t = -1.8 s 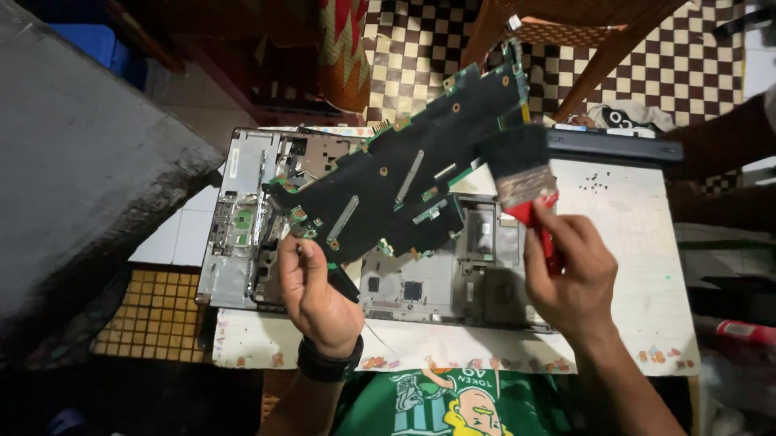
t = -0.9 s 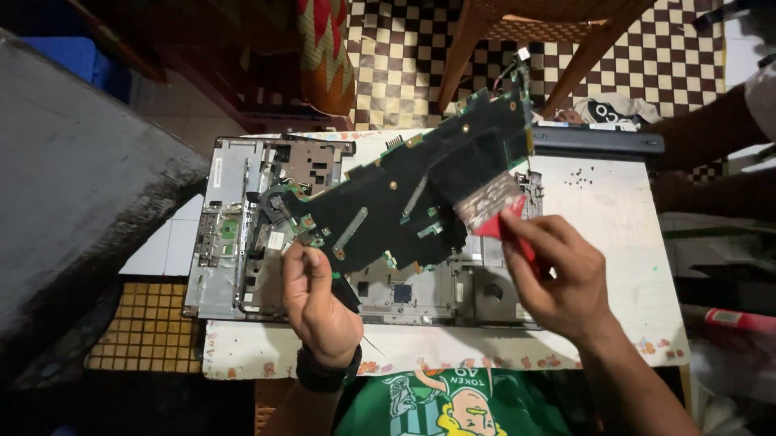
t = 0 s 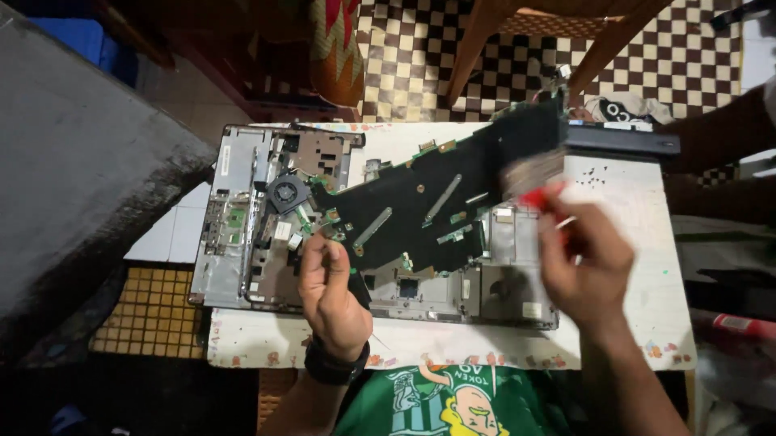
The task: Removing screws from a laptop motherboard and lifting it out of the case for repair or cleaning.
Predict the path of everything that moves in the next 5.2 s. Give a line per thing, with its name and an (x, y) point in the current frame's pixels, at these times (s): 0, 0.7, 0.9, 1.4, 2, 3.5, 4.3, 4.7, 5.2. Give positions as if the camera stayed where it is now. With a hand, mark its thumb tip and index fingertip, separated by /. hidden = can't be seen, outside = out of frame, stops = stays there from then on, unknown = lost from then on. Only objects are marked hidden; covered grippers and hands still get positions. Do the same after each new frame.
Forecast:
black and green laptop motherboard: (436, 194) (454, 203) (453, 207) (478, 201) (428, 186) (405, 168) (394, 158) (387, 154) (384, 152)
paintbrush with red handle: (536, 177) (482, 214) (496, 196) (445, 205) (434, 264) (487, 235) (431, 313) (488, 243) (487, 289)
left hand: (334, 249)/(329, 229) (355, 253)/(366, 242) (359, 253)/(369, 238) (364, 250)/(378, 240) (329, 240)/(337, 222) (304, 246)/(316, 250) (292, 245)/(303, 253) (284, 244)/(294, 239) (280, 243)/(278, 225)
right hand: (548, 218)/(544, 206) (499, 270)/(494, 230) (505, 248)/(510, 207) (465, 263)/(461, 220) (472, 325)/(447, 278) (513, 283)/(505, 247) (474, 349)/(452, 319) (505, 290)/(503, 256) (488, 337)/(527, 247)

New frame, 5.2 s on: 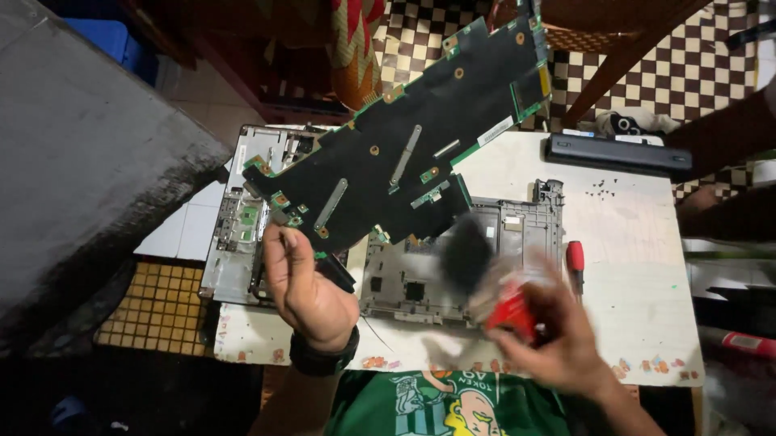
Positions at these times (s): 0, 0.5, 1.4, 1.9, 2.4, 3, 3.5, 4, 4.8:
black and green laptop motherboard: (398, 151) (449, 169) (465, 175) (466, 178) (478, 190) (476, 196) (485, 199) (486, 199) (446, 181)
paintbrush with red handle: (495, 291) (567, 230) (537, 235) (535, 237) (569, 215) (560, 217) (568, 221) (567, 221) (491, 236)
left hand: (293, 237)/(291, 220) (317, 246)/(324, 234) (339, 245)/(347, 245) (342, 244)/(350, 245) (356, 252)/(358, 229) (369, 257)/(376, 240) (369, 259)/(379, 261) (371, 258)/(384, 256) (352, 264)/(347, 239)
right hand: (494, 339)/(536, 250) (532, 251)/(512, 253) (482, 271)/(483, 280) (478, 269)/(477, 279) (506, 244)/(517, 234) (491, 235)/(522, 264) (502, 241)/(514, 247) (501, 241)/(509, 235) (502, 291)/(500, 238)

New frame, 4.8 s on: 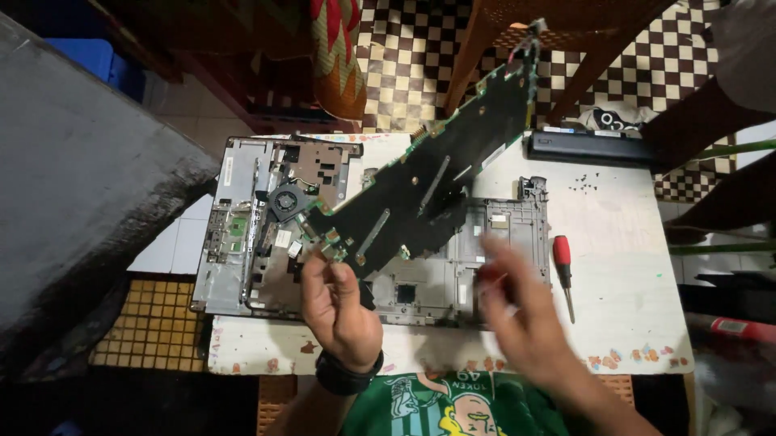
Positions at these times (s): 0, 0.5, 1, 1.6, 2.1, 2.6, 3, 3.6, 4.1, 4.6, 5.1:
black and green laptop motherboard: (427, 184) (446, 189) (443, 191) (436, 194) (449, 202) (443, 204) (453, 189) (452, 201) (438, 190) (425, 176) (413, 174)
paintbrush with red handle: (473, 236) (479, 267) (459, 269) (549, 188) (546, 184) (536, 177) (432, 263) (424, 280) (435, 249) (440, 258) (443, 313)
left hand: (338, 269)/(332, 245) (347, 274)/(345, 252) (355, 275)/(348, 247) (337, 276)/(334, 254) (353, 286)/(350, 263) (354, 285)/(356, 264) (362, 275)/(357, 249) (348, 259)/(357, 231) (334, 248)/(341, 229) (315, 248)/(311, 229) (314, 251)/(304, 230)
right hand: (486, 290)/(482, 238) (510, 324)/(490, 284) (489, 327)/(464, 279) (565, 247)/(560, 208) (561, 245)/(557, 188) (546, 243)/(557, 177) (465, 319)/(452, 254) (442, 340)/(440, 284) (467, 293)/(447, 260) (470, 289)/(450, 264) (489, 343)/(456, 302)

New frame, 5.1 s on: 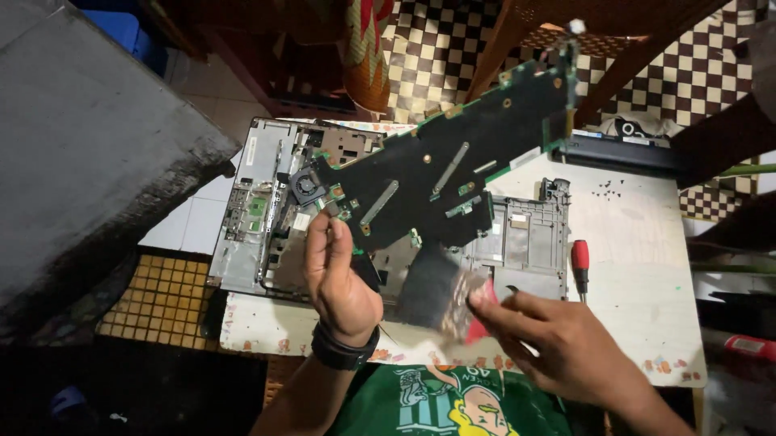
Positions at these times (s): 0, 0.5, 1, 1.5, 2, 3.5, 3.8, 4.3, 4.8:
black and green laptop motherboard: (441, 163) (424, 153) (410, 157) (430, 168) (438, 176) (469, 195) (475, 193) (492, 189) (472, 183)
paintbrush with red handle: (461, 305) (511, 241) (484, 293) (531, 210) (572, 201) (504, 219) (476, 225) (455, 236) (434, 250)
left hand: (338, 233)/(328, 212) (316, 229)/(322, 216) (307, 236)/(287, 218) (323, 234)/(318, 220) (327, 241)/(309, 223) (362, 239)/(368, 217) (375, 243)/(389, 230) (385, 251)/(391, 220) (367, 244)/(371, 220)
right hand: (505, 339)/(475, 295) (537, 309)/(533, 244) (524, 335)/(507, 286) (548, 267)/(556, 212) (570, 258)/(596, 206) (519, 274)/(526, 220) (494, 280)/(500, 228) (475, 281)/(470, 237) (460, 291)/(452, 256)

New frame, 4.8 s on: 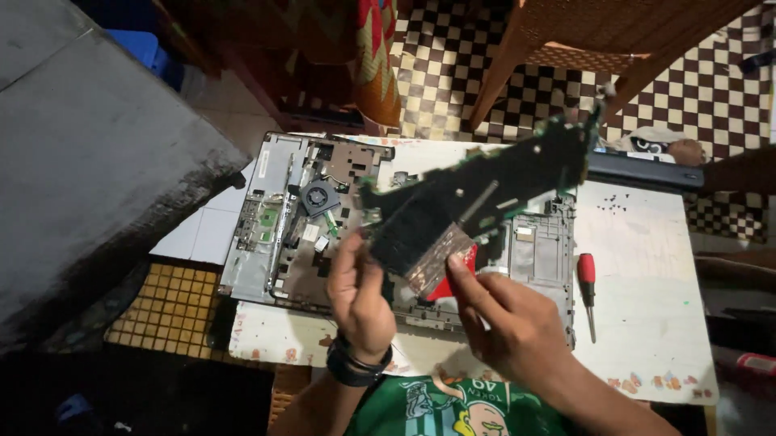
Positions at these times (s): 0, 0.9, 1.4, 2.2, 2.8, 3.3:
black and green laptop motherboard: (478, 196) (436, 182) (440, 191) (470, 205) (448, 189) (402, 162)
paintbrush with red handle: (440, 260) (516, 227) (581, 176) (538, 201) (512, 241) (526, 276)
left hand: (375, 254)/(379, 231) (336, 247)/(331, 232) (340, 250)/(334, 234) (365, 249)/(366, 231) (343, 240)/(353, 231) (312, 228)/(311, 211)
right hand: (466, 302)/(458, 267) (532, 276)/(536, 235) (582, 227)/(603, 177) (542, 256)/(562, 204) (522, 302)/(539, 247) (536, 324)/(551, 281)

